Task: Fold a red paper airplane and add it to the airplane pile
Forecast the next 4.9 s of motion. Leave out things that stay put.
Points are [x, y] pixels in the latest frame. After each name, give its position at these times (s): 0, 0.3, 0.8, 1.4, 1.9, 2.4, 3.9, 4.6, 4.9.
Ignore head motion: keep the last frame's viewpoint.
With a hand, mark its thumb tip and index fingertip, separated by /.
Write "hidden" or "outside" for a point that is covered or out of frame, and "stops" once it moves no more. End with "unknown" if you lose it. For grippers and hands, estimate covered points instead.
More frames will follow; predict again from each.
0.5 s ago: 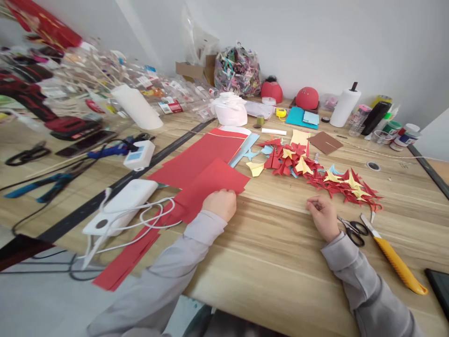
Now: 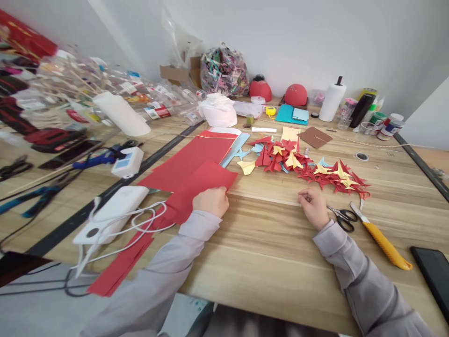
small red paper sheet: hidden [260, 193] [278, 203] [287, 207] [294, 207] [293, 211] [295, 213] stops
left hand: [223, 195]/[223, 197] [254, 199]/[256, 199] [289, 221]/[290, 219] [280, 213]/[286, 215] [279, 212]/[282, 204] [276, 214]/[283, 214] [290, 235]/[289, 218] stops
right hand: [299, 196]/[298, 196] [300, 194]/[298, 193] [295, 224]/[288, 218] [300, 223]/[301, 219] [303, 217]/[299, 222] [299, 226]/[295, 221] [301, 212]/[305, 218] [302, 213]/[306, 216] [303, 212]/[301, 208]

